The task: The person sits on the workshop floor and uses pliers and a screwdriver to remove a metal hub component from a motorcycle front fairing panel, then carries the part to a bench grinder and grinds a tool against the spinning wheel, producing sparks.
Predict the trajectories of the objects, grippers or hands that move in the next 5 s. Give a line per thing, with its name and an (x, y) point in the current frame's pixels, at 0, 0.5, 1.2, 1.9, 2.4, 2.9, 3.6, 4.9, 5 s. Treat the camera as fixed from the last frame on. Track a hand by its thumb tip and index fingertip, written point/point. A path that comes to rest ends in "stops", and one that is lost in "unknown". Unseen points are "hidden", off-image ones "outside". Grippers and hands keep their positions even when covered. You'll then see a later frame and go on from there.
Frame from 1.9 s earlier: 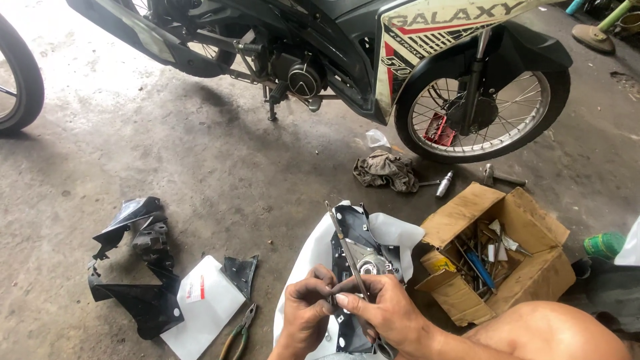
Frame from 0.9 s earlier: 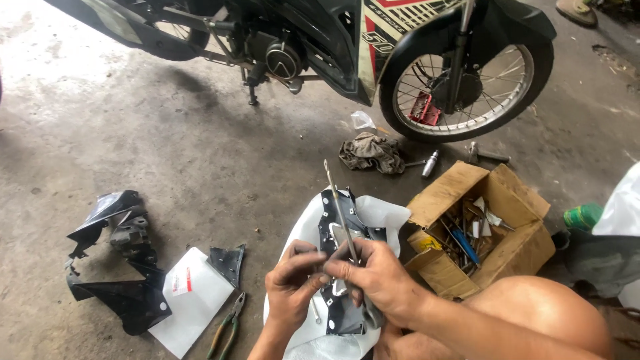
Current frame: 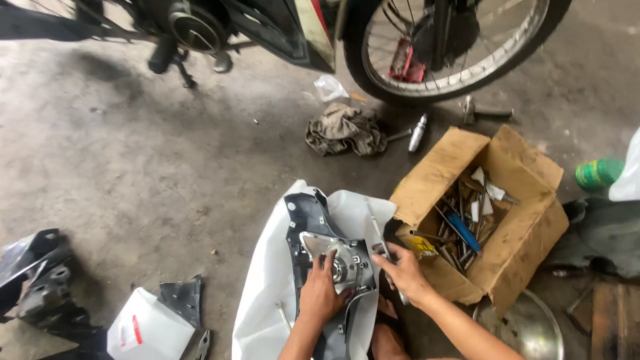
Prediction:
long screwdriver: (384, 250) (369, 229) (351, 249) (328, 234) stops
black front fairing panel: (325, 268) (306, 267) (278, 279) (274, 275) (276, 266) (260, 273) (268, 277) (240, 248) (240, 248)
silver headlight housing: (338, 264) (317, 271) (288, 264) (288, 266) (291, 261) (285, 270) (286, 267) (287, 258) (274, 254)
left hand: (352, 293)/(332, 248) (333, 288)/(315, 264) (305, 270)/(276, 264) (305, 269)/(274, 264) (306, 270)/(273, 258) (274, 294)/(245, 305) (284, 306)/(266, 296) (268, 292)/(255, 263) (273, 284)/(265, 257)
right hand: (373, 258)/(373, 254) (360, 257)/(364, 253) (346, 267)/(349, 263) (354, 300)/(336, 270) (347, 301)/(339, 271) (321, 292)/(319, 265) (304, 294)/(301, 256) (293, 278)/(303, 231) (286, 290)/(290, 241)

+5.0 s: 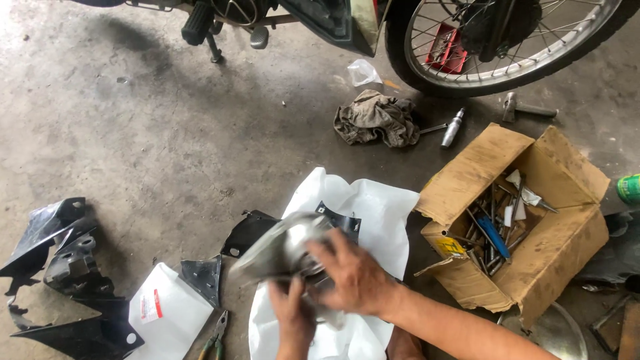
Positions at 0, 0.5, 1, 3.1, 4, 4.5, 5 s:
black front fairing panel: (262, 240) (262, 240) (326, 278) outside stops
silver headlight housing: (298, 255) (251, 268) (266, 275) (223, 294) (312, 276) (292, 289) (287, 329)
small metal clip: hidden hidden hidden (361, 255) (351, 313) (337, 338) (336, 326)
left hand: (291, 281)/(281, 251) (223, 291)/(238, 268) (235, 297)/(250, 277) (220, 358)/(239, 334) (303, 315)/(286, 264) (291, 331)/(255, 282) outside/(230, 315)
right hand: (305, 290)/(311, 238) (355, 258)/(363, 213) (328, 270)/(323, 246) (361, 260)/(359, 247) (374, 336)/(353, 320) (353, 347)/(337, 335) (352, 329)/(342, 327)

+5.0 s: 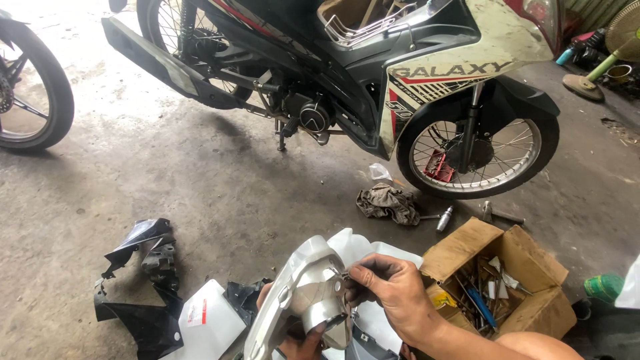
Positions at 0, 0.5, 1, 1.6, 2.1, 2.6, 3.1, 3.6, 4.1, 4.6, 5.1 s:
silver headlight housing: (310, 295) (315, 297) (325, 298) (331, 294) stops
small metal clip: (345, 274) (343, 266) (350, 256) (350, 257) (350, 261) (351, 258) (346, 257) (347, 259) (347, 255) stops
left hand: (324, 318)/(272, 284) (336, 313)/(279, 284) (348, 311)/(316, 292) (344, 302)/(320, 285) (336, 302)/(314, 281) (337, 296)/(322, 280) (350, 303)/(307, 287) (355, 308)/(311, 284) (346, 302)/(315, 283) (336, 299)/(311, 278) (345, 300)/(319, 284)
right hand: (355, 271)/(349, 275) (352, 268)/(349, 268) (354, 254)/(363, 256) (354, 253)/(362, 256) (356, 261)/(359, 259) (356, 254)/(364, 256) (353, 260)/(362, 258) (354, 262)/(361, 262) (355, 260)/(357, 253) (352, 258)/(352, 248) (356, 255)/(359, 250)

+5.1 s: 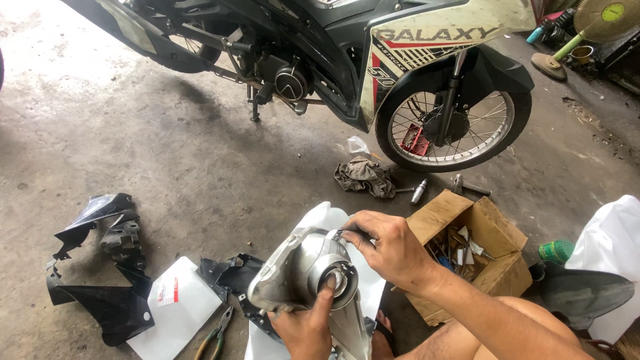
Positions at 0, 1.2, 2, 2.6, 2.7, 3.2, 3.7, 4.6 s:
silver headlight housing: (317, 272) (301, 274) (291, 294) (291, 292) (291, 292) (290, 291) (292, 290) (300, 250)
left hand: (331, 281)/(303, 265) (326, 295)/(272, 272) (258, 292)/(267, 267) (271, 287)/(283, 260) (272, 292)/(277, 262) (271, 301)/(272, 266) (273, 297)/(276, 264) (312, 275)/(294, 258)
right hand: (344, 235)/(347, 230) (334, 252)/(335, 243) (311, 335)/(308, 276) (308, 339)/(299, 292) (305, 339)/(298, 292) (306, 336)/(298, 286) (303, 332)/(307, 290) (338, 246)/(342, 238)

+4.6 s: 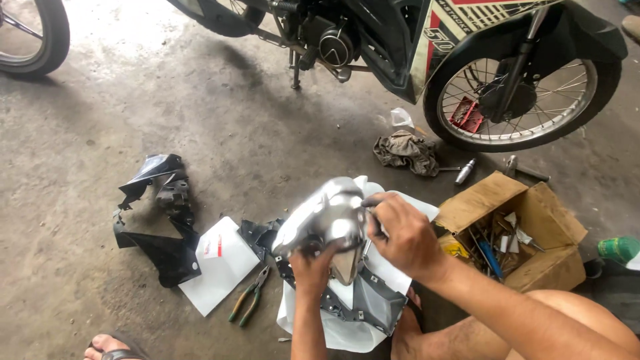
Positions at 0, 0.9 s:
silver headlight housing: (328, 222) (375, 238)
small metal clip: (366, 203) (381, 215)
left hand: (338, 248)/(322, 230) (358, 219)/(372, 219)
right hand: (368, 220)/(374, 213) (384, 229)/(393, 213)

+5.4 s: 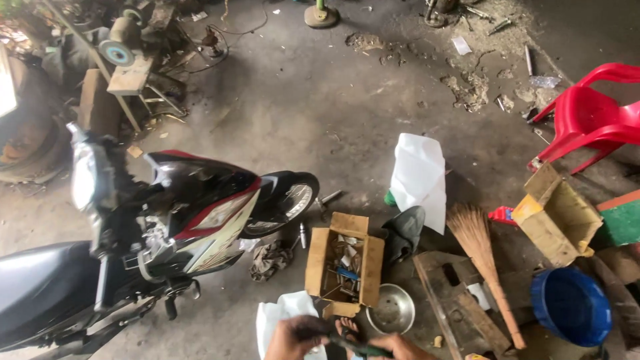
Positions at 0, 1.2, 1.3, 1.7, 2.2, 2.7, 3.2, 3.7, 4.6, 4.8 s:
green-handled pliers: (358, 346) (373, 166) (374, 156) (365, 116) (334, 83) (293, 67) (257, 57) (234, 51) (174, 78) (156, 65)
small metal clip: hidden hidden (355, 120) (340, 75) (306, 61) (266, 56) (228, 40) (208, 39) (135, 65) (126, 64)
left hand: (326, 343)/(325, 332) (352, 136)/(350, 135) (354, 120)/(353, 121) (337, 71)/(340, 76) (304, 59)/(307, 62) (262, 54)/(266, 57) (225, 40)/(229, 45) (205, 38)/(208, 43) (134, 65)/(136, 65) (125, 64)/(128, 64)

